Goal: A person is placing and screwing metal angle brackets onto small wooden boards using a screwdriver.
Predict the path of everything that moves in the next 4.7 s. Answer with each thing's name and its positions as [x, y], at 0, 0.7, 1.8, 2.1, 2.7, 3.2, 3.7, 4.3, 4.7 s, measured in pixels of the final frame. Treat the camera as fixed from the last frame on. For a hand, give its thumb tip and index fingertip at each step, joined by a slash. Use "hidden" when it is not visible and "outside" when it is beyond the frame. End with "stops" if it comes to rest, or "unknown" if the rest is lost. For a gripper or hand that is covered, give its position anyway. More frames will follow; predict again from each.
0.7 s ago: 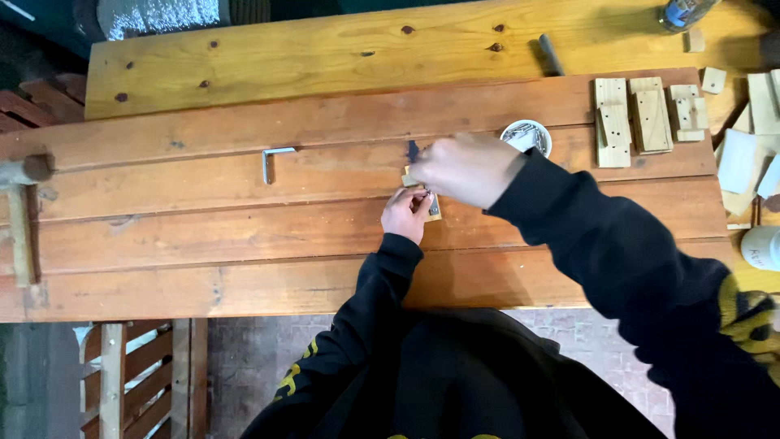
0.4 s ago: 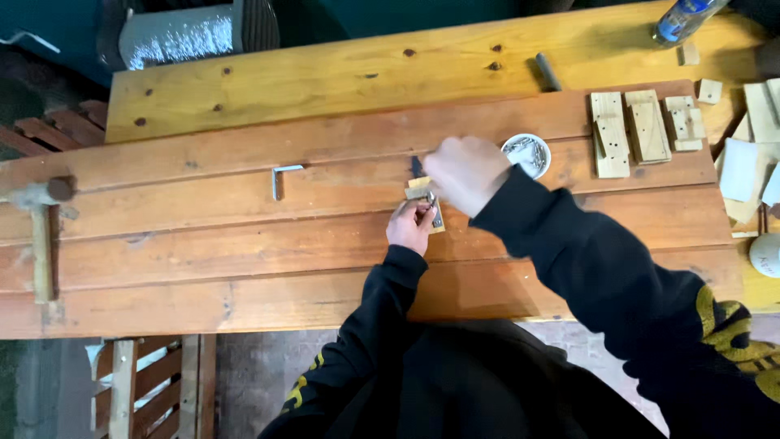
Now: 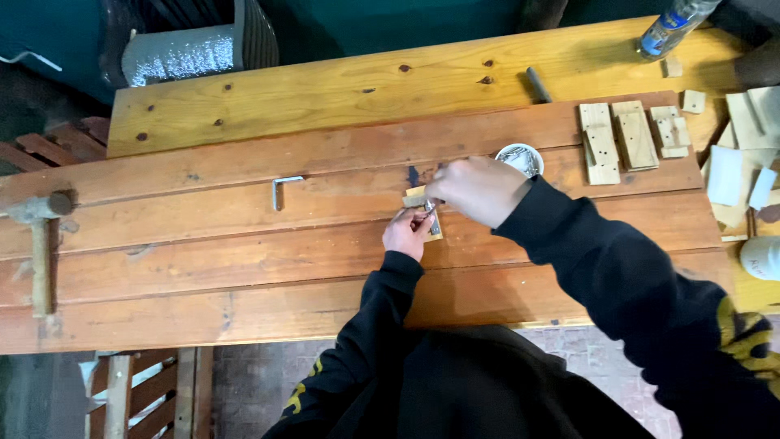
screwdriver with black and green handle: [433, 201] [440, 204] [436, 204] [435, 199] [433, 206] [452, 199] [547, 235] [520, 225] [520, 225]
T-shaped wooden assembly with bracket: [425, 212] [425, 210] [426, 213] [424, 213] [425, 216] [426, 218] [428, 217] [428, 217] [403, 224]
left hand: [434, 219]/[426, 217] [434, 220]/[425, 217] [432, 219]/[425, 218] [431, 221]/[424, 220] [433, 221]/[426, 220] [433, 226]/[424, 223] [421, 271]/[422, 265] [405, 226]/[411, 201] [389, 239]/[382, 216]
right hand: [446, 197]/[450, 204] [444, 197]/[455, 194] [438, 199]/[449, 188] [456, 197]/[456, 199] [441, 200]/[447, 203] [454, 204]/[466, 194] [551, 240]/[559, 238] [436, 245]/[464, 227] [412, 249]/[420, 220]

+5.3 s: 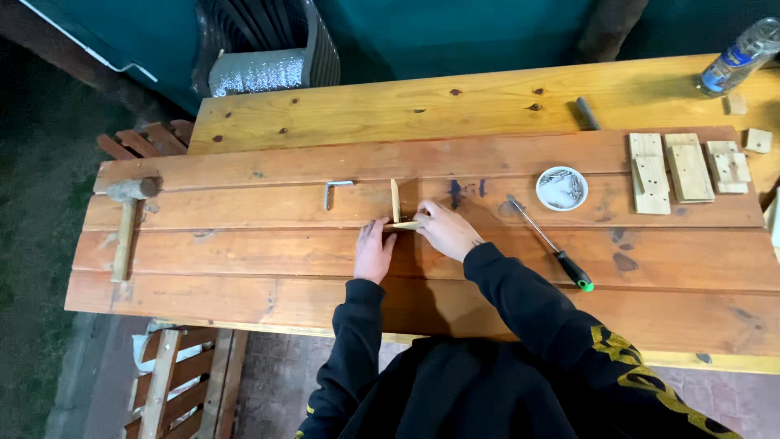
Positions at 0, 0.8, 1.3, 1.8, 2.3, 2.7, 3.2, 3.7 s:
small wooden board with drilled holes: [651, 174] [651, 174] [651, 174] [670, 171] [652, 169] [501, 244] [489, 248] hidden
left hand: [395, 236]/[390, 219] [385, 228]/[384, 216] [370, 239]/[356, 228] [575, 262]/[571, 260] [600, 238]/[599, 235] [482, 254]/[492, 230] [472, 264]/[479, 234] [337, 207]/[328, 197]
right hand: [417, 230]/[420, 223] [411, 229]/[415, 220] [414, 238]/[416, 208] [638, 194]/[659, 186] [632, 192]/[654, 194] [514, 255]/[520, 236] [502, 260]/[503, 244] [349, 190]/[343, 183]

